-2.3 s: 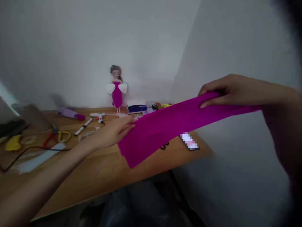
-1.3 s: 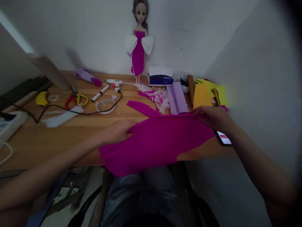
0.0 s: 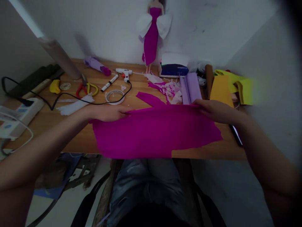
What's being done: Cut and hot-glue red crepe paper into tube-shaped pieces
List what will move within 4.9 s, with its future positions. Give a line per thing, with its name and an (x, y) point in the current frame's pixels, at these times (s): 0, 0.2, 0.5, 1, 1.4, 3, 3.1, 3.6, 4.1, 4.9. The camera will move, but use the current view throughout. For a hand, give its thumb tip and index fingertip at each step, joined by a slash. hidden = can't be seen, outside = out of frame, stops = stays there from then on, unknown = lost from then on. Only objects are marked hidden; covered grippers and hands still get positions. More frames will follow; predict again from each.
large magenta crepe paper sheet: (156, 131) (159, 133) (161, 137) (163, 143) (163, 142) (177, 117) (174, 123) (172, 122) (166, 116) (159, 113)
right hand: (199, 109)/(194, 110) (198, 110)/(193, 110) (196, 121)/(195, 124) (189, 132)/(184, 126) (180, 127)/(178, 125) (203, 140)/(198, 136) (202, 144)/(195, 138) (203, 142)/(196, 138) (180, 122)/(188, 121) (182, 123)/(174, 121)

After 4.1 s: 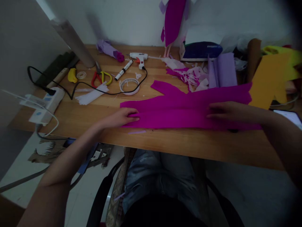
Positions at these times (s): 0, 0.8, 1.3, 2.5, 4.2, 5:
large magenta crepe paper sheet: (189, 110) (180, 106) (177, 119) (180, 124) (127, 106) (91, 129)
orange crepe paper sheet: (270, 79) (270, 79) (270, 79) (270, 79) (280, 75) (99, 114)
left hand: (141, 118)/(136, 121) (140, 121)/(148, 117) (143, 102)/(143, 102) (178, 127)/(178, 120) (156, 80)/(160, 79) (118, 102)/(126, 100)
right hand: (205, 117)/(216, 116) (209, 118)/(197, 115) unknown

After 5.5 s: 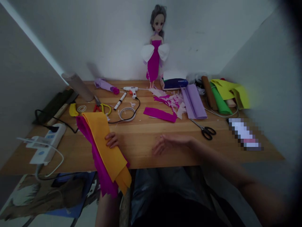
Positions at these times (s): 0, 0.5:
large magenta crepe paper sheet: (98, 159) (149, 146)
orange crepe paper sheet: (108, 148) (151, 110)
left hand: (104, 135)/(117, 132) (148, 133)/(143, 129)
right hand: (162, 130)/(155, 136) (172, 146)/(163, 140)

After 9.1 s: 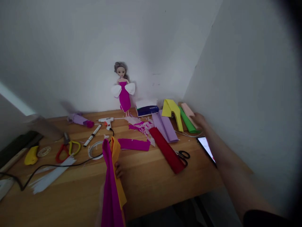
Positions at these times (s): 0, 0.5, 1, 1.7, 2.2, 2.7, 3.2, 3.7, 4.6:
orange crepe paper sheet: hidden hidden (201, 142) (202, 135) stops
red crepe paper roll: (167, 150) (164, 148) (167, 150) (166, 151) (142, 175) (143, 178) (140, 180) (142, 181) (135, 182)
right hand: (190, 115)/(191, 114) (163, 145)/(160, 135) (192, 117)/(191, 112) (160, 146)/(164, 145) (148, 173)/(144, 171) (155, 163)/(153, 170) (158, 163)/(158, 171) (159, 164)/(158, 171) (140, 184)/(139, 166)

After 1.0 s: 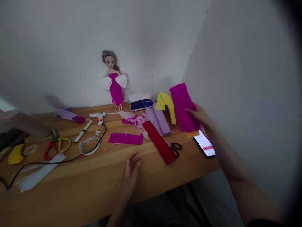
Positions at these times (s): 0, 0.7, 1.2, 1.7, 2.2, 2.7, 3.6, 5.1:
orange crepe paper sheet: (193, 134) (194, 127) stops
red crepe paper roll: (159, 143) (158, 144) (132, 168) (134, 170) (131, 173) (133, 173) (126, 174) (118, 178)
left hand: (139, 160)/(136, 155) (142, 168)/(141, 164) (139, 160)/(138, 155) (130, 165)/(129, 160) (120, 173)/(118, 166) (123, 174)/(108, 164) (126, 178)/(126, 164) (118, 180)/(115, 170)
right hand: (184, 110)/(183, 105) (153, 140)/(157, 138) (139, 165)/(136, 164) (146, 156)/(145, 162) (150, 155)/(151, 163) (151, 157)/(150, 163) (132, 176)/(132, 160) (130, 164)/(132, 148)

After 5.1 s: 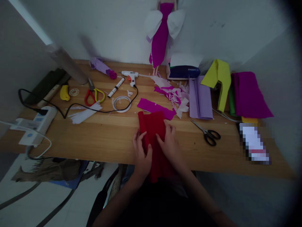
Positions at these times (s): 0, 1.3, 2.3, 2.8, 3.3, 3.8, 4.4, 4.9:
red crepe paper roll: (154, 144) (160, 144) (155, 135) (152, 137) (150, 138) (150, 136) (150, 143) (149, 141)
black-handled scissors: (207, 134) hidden (214, 162) (163, 198) (164, 201) (160, 195) (160, 196) (158, 188)
left hand: (148, 144)/(146, 134) (143, 141)/(134, 127) (143, 135)/(132, 120) (139, 136)/(130, 123) (138, 135)/(130, 124) (138, 135)/(129, 124) (137, 139)/(130, 128) (137, 141)/(128, 130)

